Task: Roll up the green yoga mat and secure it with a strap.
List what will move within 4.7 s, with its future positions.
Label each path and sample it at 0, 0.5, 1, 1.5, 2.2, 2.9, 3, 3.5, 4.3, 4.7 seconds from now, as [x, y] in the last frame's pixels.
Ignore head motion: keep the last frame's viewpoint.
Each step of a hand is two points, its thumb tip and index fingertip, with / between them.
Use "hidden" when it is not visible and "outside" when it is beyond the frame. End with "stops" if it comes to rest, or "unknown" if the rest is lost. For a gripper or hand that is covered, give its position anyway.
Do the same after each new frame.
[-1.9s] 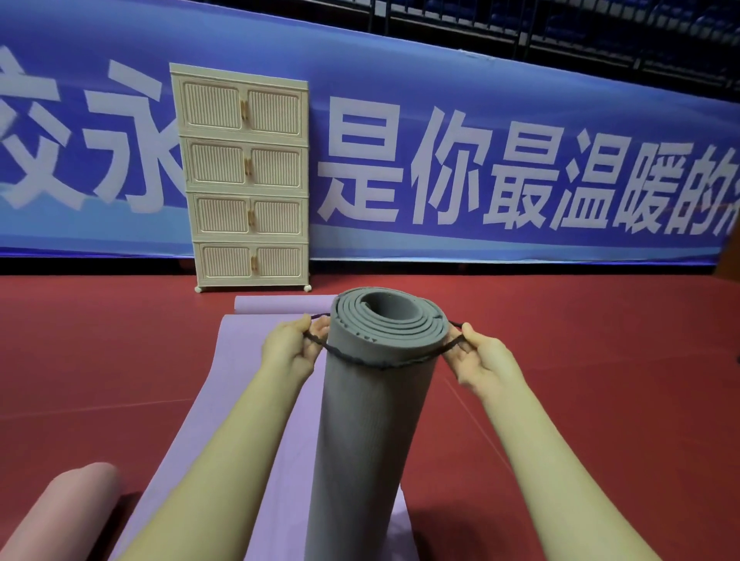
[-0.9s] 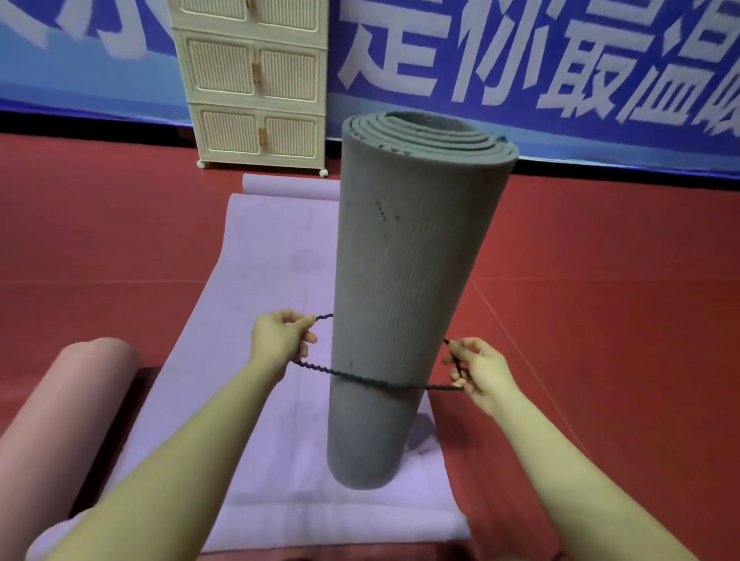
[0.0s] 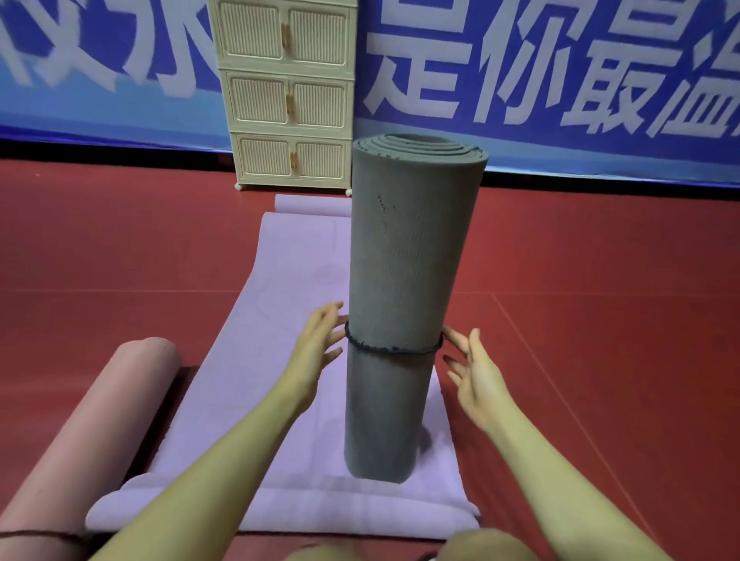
rolled gray-green yoga mat: [399, 307] [348, 272] [306, 268] [352, 390] [352, 399] [329, 369] [305, 363] [116, 380] outside outside
black elastic strap: [393, 350] [359, 299] [318, 275] [321, 363] [313, 423] [294, 330] [267, 326] [161, 392] outside outside
left hand: [342, 312]/[347, 303] [367, 316]/[314, 255] [326, 299]/[290, 256] [327, 390]/[319, 364] [337, 431]/[356, 365] [308, 416]/[316, 336] [291, 413]/[292, 330] [134, 416]/[103, 343] outside outside
right hand: [469, 328]/[435, 327] [362, 346]/[392, 298] [318, 341]/[350, 282] [347, 421]/[341, 367] [370, 454]/[385, 392] [365, 419]/[361, 346] [350, 412]/[340, 335] [204, 381]/[158, 326] [49, 470]/[60, 441] [44, 474]/[63, 451]

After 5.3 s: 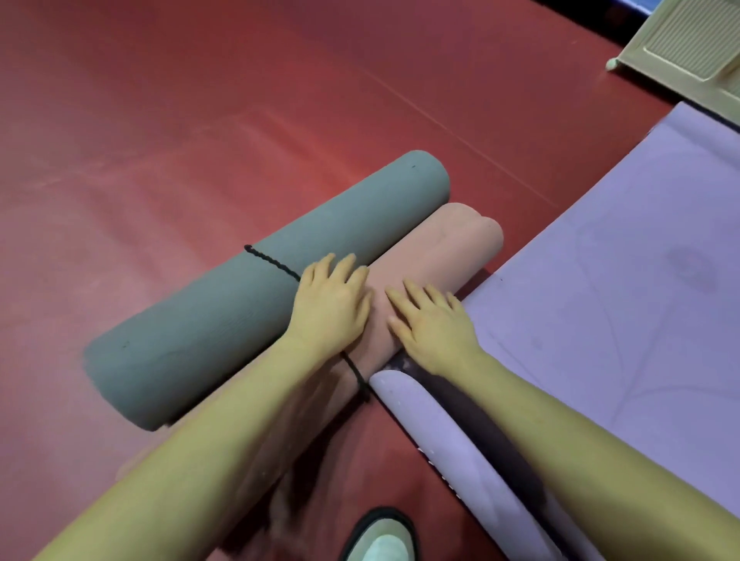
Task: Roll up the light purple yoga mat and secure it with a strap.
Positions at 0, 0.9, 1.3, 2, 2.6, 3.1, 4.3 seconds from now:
light purple yoga mat: [636, 324] [596, 372] [568, 381] [530, 410] [544, 428] [521, 453] [515, 471]
left hand: [369, 297]/[358, 287] outside/[669, 526] [664, 560]/[665, 534] [606, 544]/[608, 508] outside/[633, 525] outside/[581, 539] outside/[575, 548]
right hand: [393, 316]/[392, 283] outside outside outside outside outside outside

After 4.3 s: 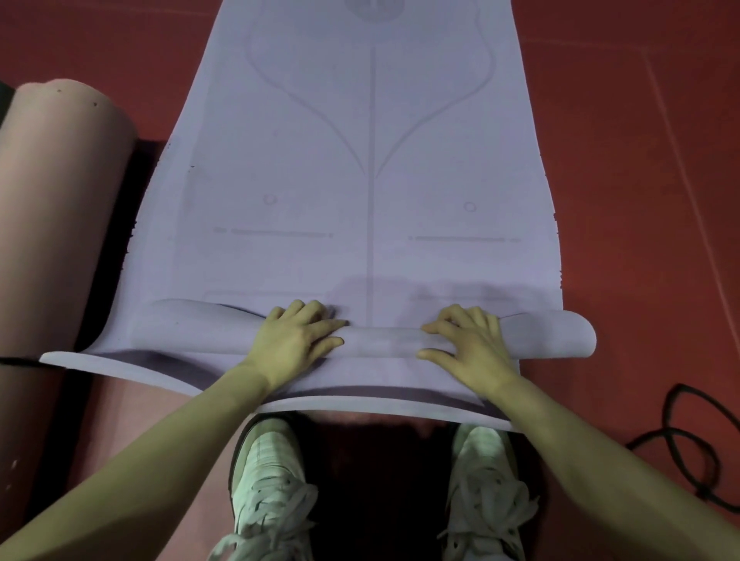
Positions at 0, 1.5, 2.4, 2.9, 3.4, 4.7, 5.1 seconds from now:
light purple yoga mat: [372, 283] [375, 264] [382, 242] [379, 230] [381, 219] [388, 169] [390, 172]
left hand: [342, 327]/[342, 316] [368, 300]/[363, 277] [367, 262]/[358, 247] [369, 252]/[360, 232] [370, 240]/[360, 221] [381, 192]/[380, 141] [376, 195]/[372, 159]
right hand: [418, 346]/[423, 330] [407, 306]/[407, 295] [410, 274]/[413, 257] [406, 241]/[407, 224] [411, 224]/[408, 212] [401, 208]/[415, 149] [405, 196]/[414, 161]

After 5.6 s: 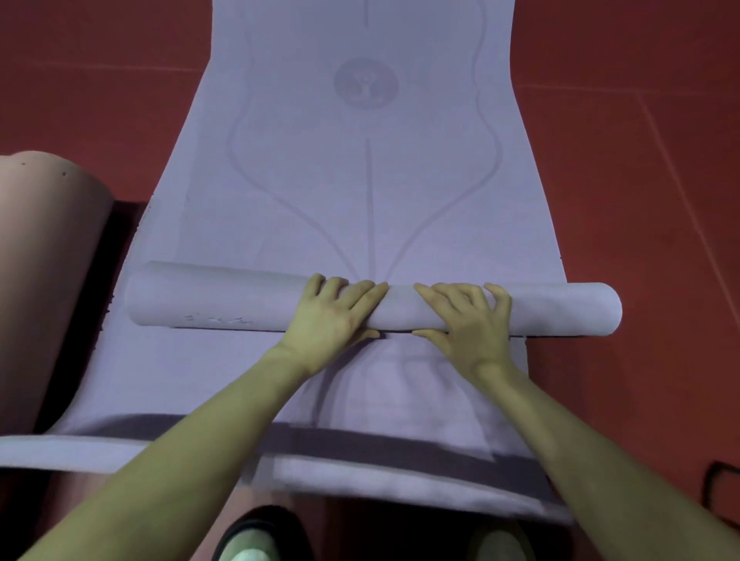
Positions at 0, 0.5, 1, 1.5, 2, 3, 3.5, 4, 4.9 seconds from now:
light purple yoga mat: [393, 295] [398, 376] [398, 374] [392, 349] [387, 325] [386, 273] [387, 248] [387, 247] [418, 376]
left hand: [385, 325]/[374, 284] [390, 403]/[379, 357] [389, 407]/[376, 353] [367, 352]/[358, 321] [366, 342]/[355, 309] [370, 296]/[361, 264] [358, 289]/[363, 224] [366, 287]/[365, 229] [406, 412]/[403, 343]
right hand: [417, 325]/[423, 287] [425, 407]/[432, 361] [417, 408]/[421, 362] [416, 352]/[420, 330] [410, 327]/[409, 300] [407, 285]/[414, 250] [404, 288]/[412, 220] [407, 277]/[412, 224] [436, 416]/[442, 347]

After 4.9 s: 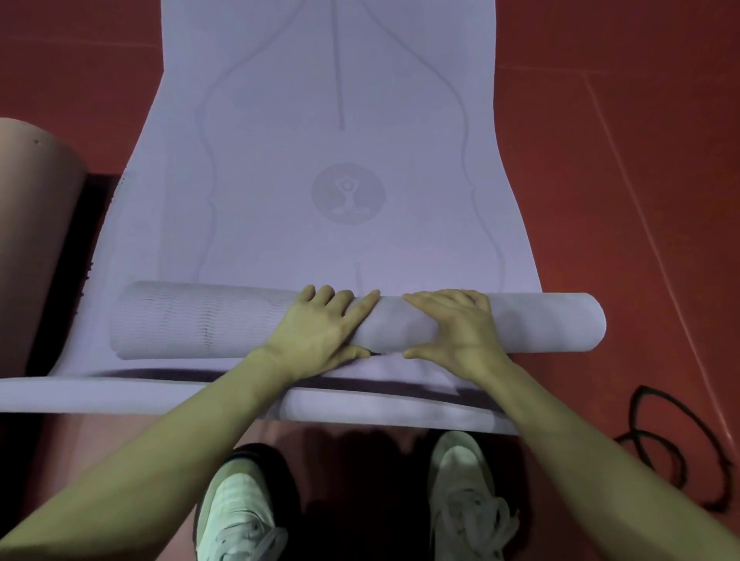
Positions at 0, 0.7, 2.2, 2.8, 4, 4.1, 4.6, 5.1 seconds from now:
light purple yoga mat: [384, 318] [381, 317] [373, 237] [372, 205] [383, 261] [385, 273] [384, 320] [382, 293]
left hand: [373, 347]/[370, 289] [371, 330]/[366, 282] [356, 240]/[349, 219] [357, 225]/[350, 192] [369, 293]/[358, 233] [372, 306]/[362, 244] [371, 352]/[364, 285] [367, 300]/[359, 266]
right hand: [401, 352]/[405, 293] [402, 317]/[401, 282] [396, 257]/[399, 231] [388, 232]/[395, 178] [398, 306]/[408, 243] [401, 318]/[409, 254] [400, 347]/[403, 277] [399, 291]/[406, 261]

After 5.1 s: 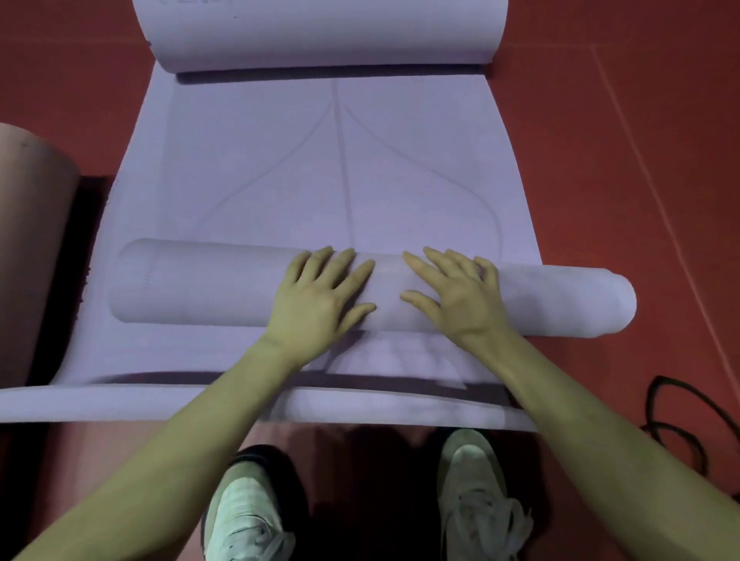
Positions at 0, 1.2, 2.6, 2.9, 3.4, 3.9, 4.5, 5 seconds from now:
light purple yoga mat: [384, 289] [382, 219] [394, 247] [396, 291] [391, 296] [397, 270] [384, 230] [385, 197]
left hand: [369, 297]/[359, 261] [369, 236]/[362, 199] [376, 288]/[376, 207] [377, 331]/[379, 250] [377, 321]/[383, 252] [381, 274]/[368, 244] [375, 239]/[362, 199] [369, 238]/[370, 145]
right hand: [402, 287]/[408, 254] [401, 237]/[406, 193] [418, 302]/[424, 223] [416, 343]/[424, 256] [415, 328]/[413, 275] [420, 266]/[421, 244] [408, 252]/[413, 224] [397, 248]/[414, 158]

